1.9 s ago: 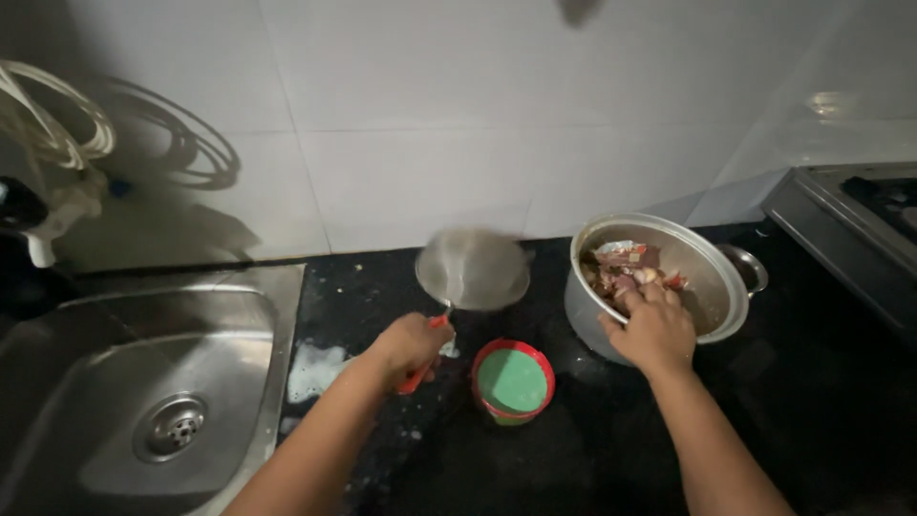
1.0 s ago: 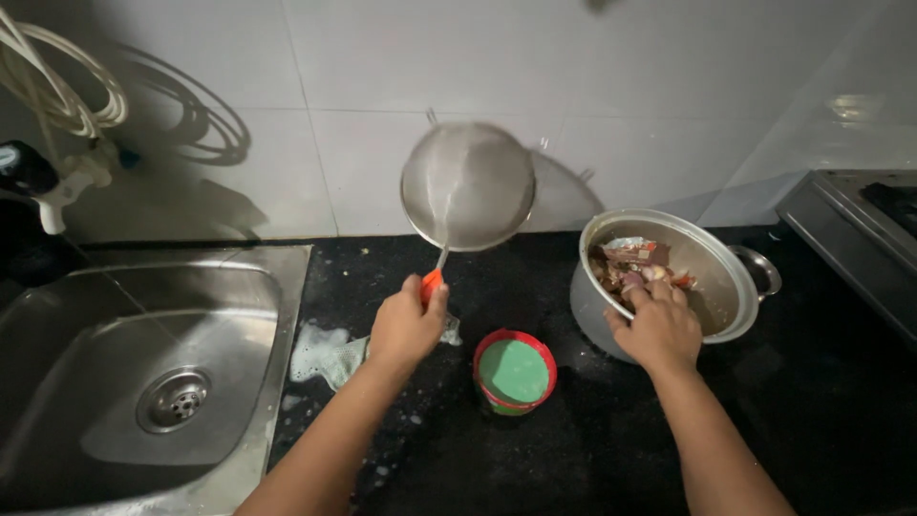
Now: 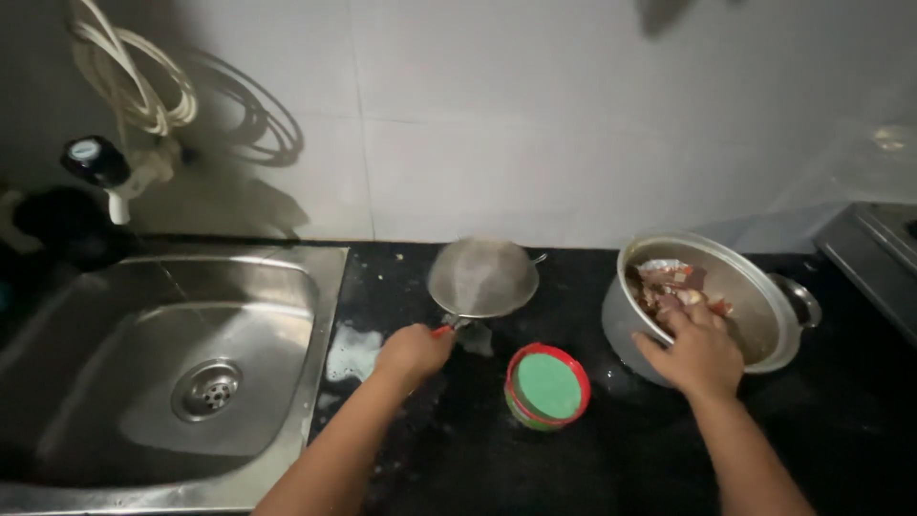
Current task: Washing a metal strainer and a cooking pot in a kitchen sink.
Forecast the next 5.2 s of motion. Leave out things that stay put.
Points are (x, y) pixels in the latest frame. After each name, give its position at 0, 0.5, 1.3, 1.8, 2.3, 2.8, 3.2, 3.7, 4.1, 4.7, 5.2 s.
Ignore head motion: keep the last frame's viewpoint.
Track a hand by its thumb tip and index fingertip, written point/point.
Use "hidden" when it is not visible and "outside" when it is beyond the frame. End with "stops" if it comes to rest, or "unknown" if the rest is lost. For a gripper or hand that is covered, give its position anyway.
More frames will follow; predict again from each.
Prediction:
metal mesh strainer with orange handle: (483, 280) (310, 287) (137, 304) (146, 303) (146, 293) (171, 276) (183, 235) (127, 306) (123, 317) (146, 319) (45, 276)
black tap knob: (93, 158) (93, 158) (108, 158) (102, 150) (102, 150) (102, 150) (102, 150) (102, 150) (102, 150) (102, 150) (62, 143)
left hand: (453, 330)/(434, 356) (259, 388)/(255, 396) (63, 401)/(54, 404) (64, 384)/(61, 385) (51, 387)/(66, 384) (114, 376)/(131, 357) (145, 319)/(157, 326) (29, 369)/(32, 388) (34, 372)/(45, 370) (53, 380)/(49, 372) outside
right hand: (638, 339)/(662, 311) (446, 243)/(445, 239) (110, 189)/(75, 149) (156, 247)/(152, 244) (136, 265)/(140, 263) (131, 251)/(130, 248) (121, 271)/(113, 276) (138, 246)/(139, 246) (129, 251)/(124, 253) (152, 235)/(155, 226) (101, 159)/(63, 106)

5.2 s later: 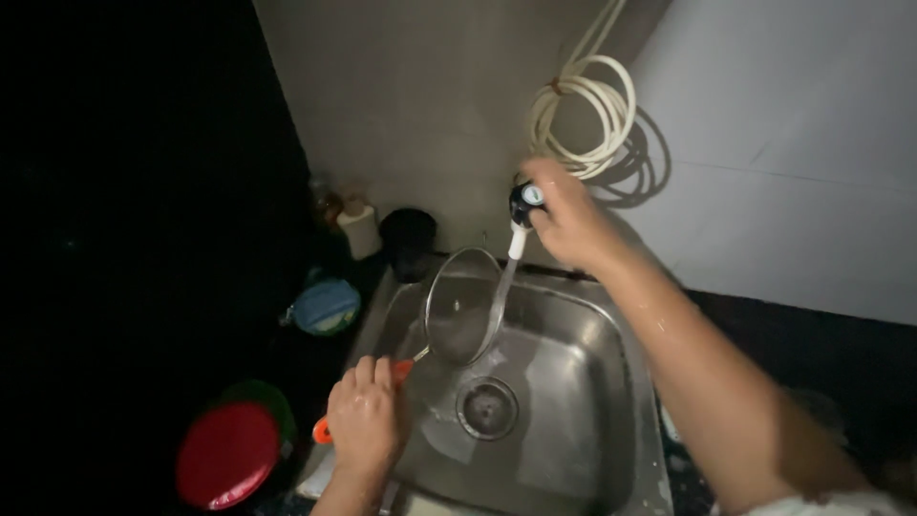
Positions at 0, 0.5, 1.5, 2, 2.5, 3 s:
metal mesh strainer with orange handle: (464, 307) (502, 369) (657, 420) (487, 487) (207, 353) outside
black tap knob: (527, 201) (565, 211) (598, 245) (598, 245) (598, 245) hidden
left hand: (399, 378)/(388, 374) (416, 473)/(399, 483) outside outside outside outside
right hand: (534, 212)/(524, 167) (541, 238)/(573, 187) (769, 504)/(753, 487) outside unknown

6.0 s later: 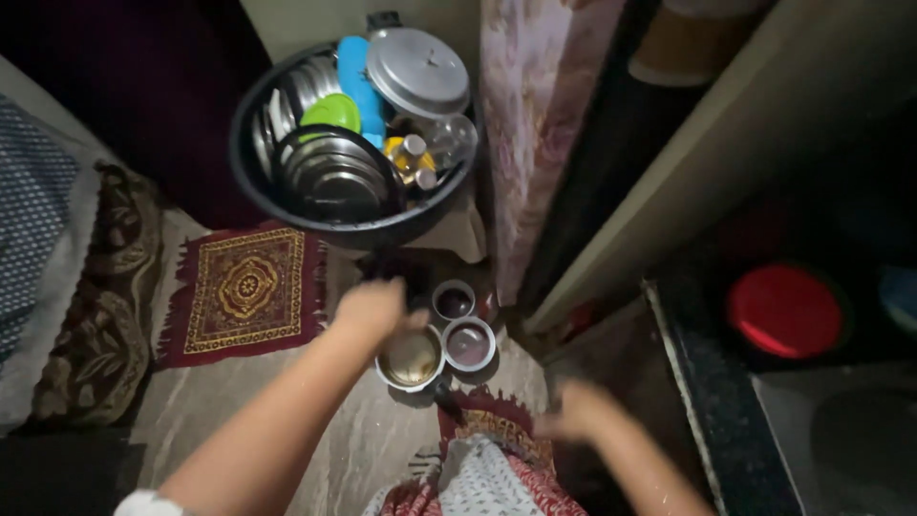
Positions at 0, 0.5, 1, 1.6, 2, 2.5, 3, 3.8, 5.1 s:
pressure cooker pot with black handle: (410, 358) (410, 358) (410, 358) (410, 358) (388, 375) (398, 406) (475, 398) (810, 364) (879, 403)
small aluminium pot with wide rim: (468, 344) (468, 344) (468, 344) (452, 318) (458, 316) (495, 372) (583, 352) outside outside

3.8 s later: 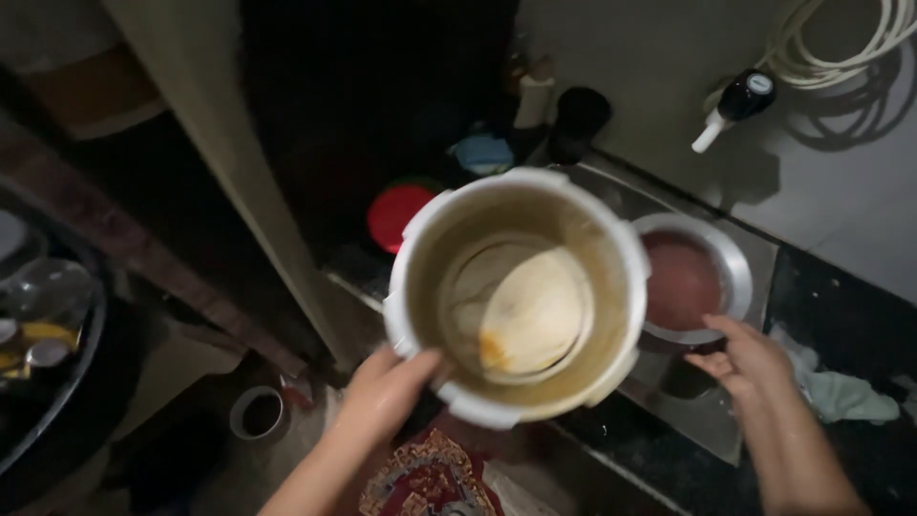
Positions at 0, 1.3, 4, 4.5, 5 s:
pressure cooker pot with black handle: (517, 298) (580, 267) hidden hidden (543, 254)
small aluminium pot with wide rim: (688, 280) (669, 306) hidden hidden (637, 292)
white plastic tub: (258, 414) (258, 414) (265, 387) (367, 462) (430, 436)
left hand: (434, 364)/(442, 373) (556, 275)/(522, 278) unknown
right hand: (712, 320)/(708, 325) (687, 336)/(687, 354) (312, 398)/(315, 383) (419, 465)/(417, 450) outside/(501, 494)

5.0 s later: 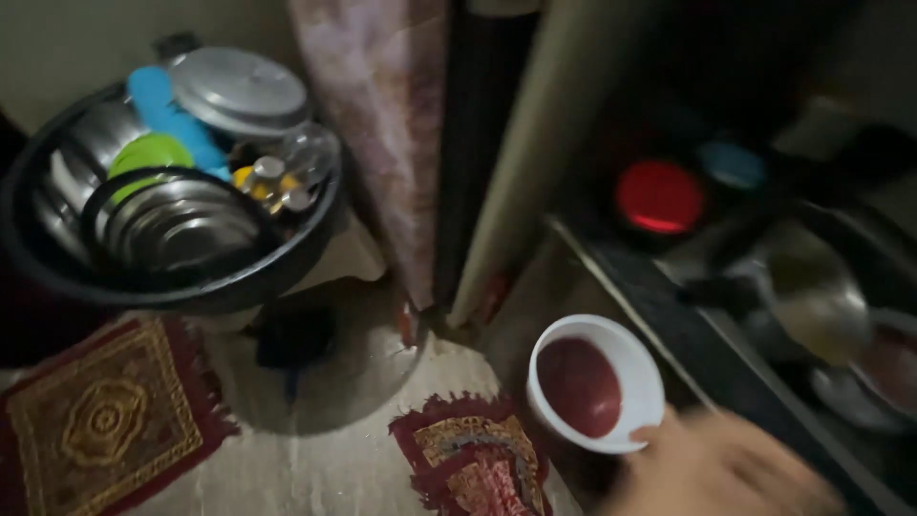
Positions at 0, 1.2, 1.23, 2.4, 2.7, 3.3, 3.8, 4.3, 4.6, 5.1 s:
pressure cooker pot with black handle: (802, 294) (802, 294) (802, 294) (802, 294) (802, 294) (764, 237) (740, 231) stops
small aluminium pot with wide rim: (881, 370) (881, 370) (881, 370) (881, 370) (881, 370) (817, 330) (805, 341) (775, 349) (776, 360) (815, 354)
white plastic tub: (595, 384) (836, 368) (830, 366) outside outside outside stops
left hand: outside/(716, 513) (788, 363)/(774, 362) (787, 362)/(774, 360) outside outside (675, 250)/(637, 208) (638, 269)/(619, 239) (651, 262)/(626, 234) stops
right hand: (638, 504)/(637, 472) (862, 455)/(882, 434) (860, 453)/(881, 427) outside outside (766, 365)/(790, 367) (767, 365)/(806, 379) (782, 397)/(803, 385) (797, 414)/(802, 384) (870, 428)/(841, 379)

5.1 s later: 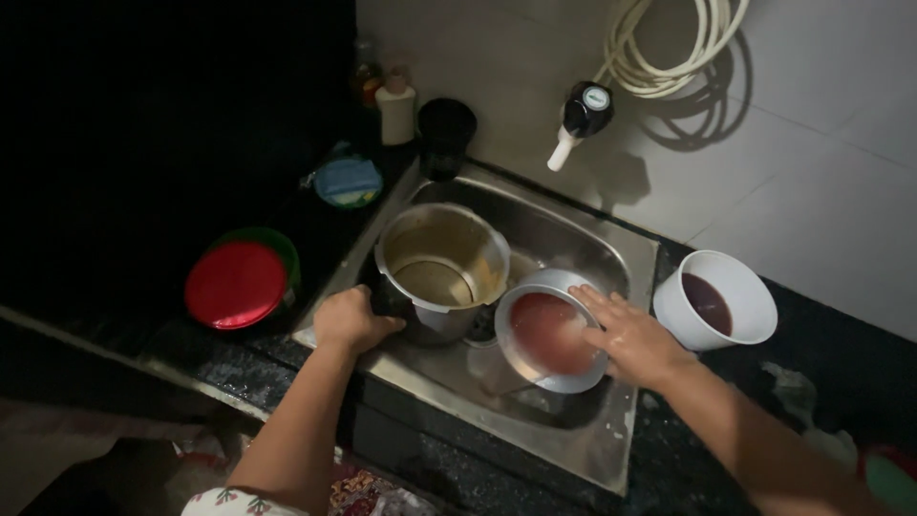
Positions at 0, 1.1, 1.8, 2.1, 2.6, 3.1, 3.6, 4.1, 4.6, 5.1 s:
pressure cooker pot with black handle: (443, 264) (480, 263) stops
small aluminium pot with wide rim: (555, 331) (634, 303) (612, 297) (595, 291) (611, 276) (628, 270) (637, 267) (647, 265) (654, 267) (598, 263)
left hand: (399, 326)/(367, 306) (424, 333)/(388, 291) (591, 301)/(564, 312) (613, 296)/(591, 309) (637, 293)/(615, 306) (657, 300)/(646, 315) (666, 309)/(656, 317) (673, 319)/(662, 323) (666, 342)/(671, 334) (608, 282)/(592, 293)
right hand: (613, 367)/(580, 337) (698, 355)/(707, 337) (684, 346)/(690, 328) (658, 343)/(644, 308) (593, 322)/(586, 317) (563, 328)/(564, 321) (576, 326)/(581, 320) (581, 326)/(585, 322) (585, 328)/(581, 315) (578, 333)/(566, 320)

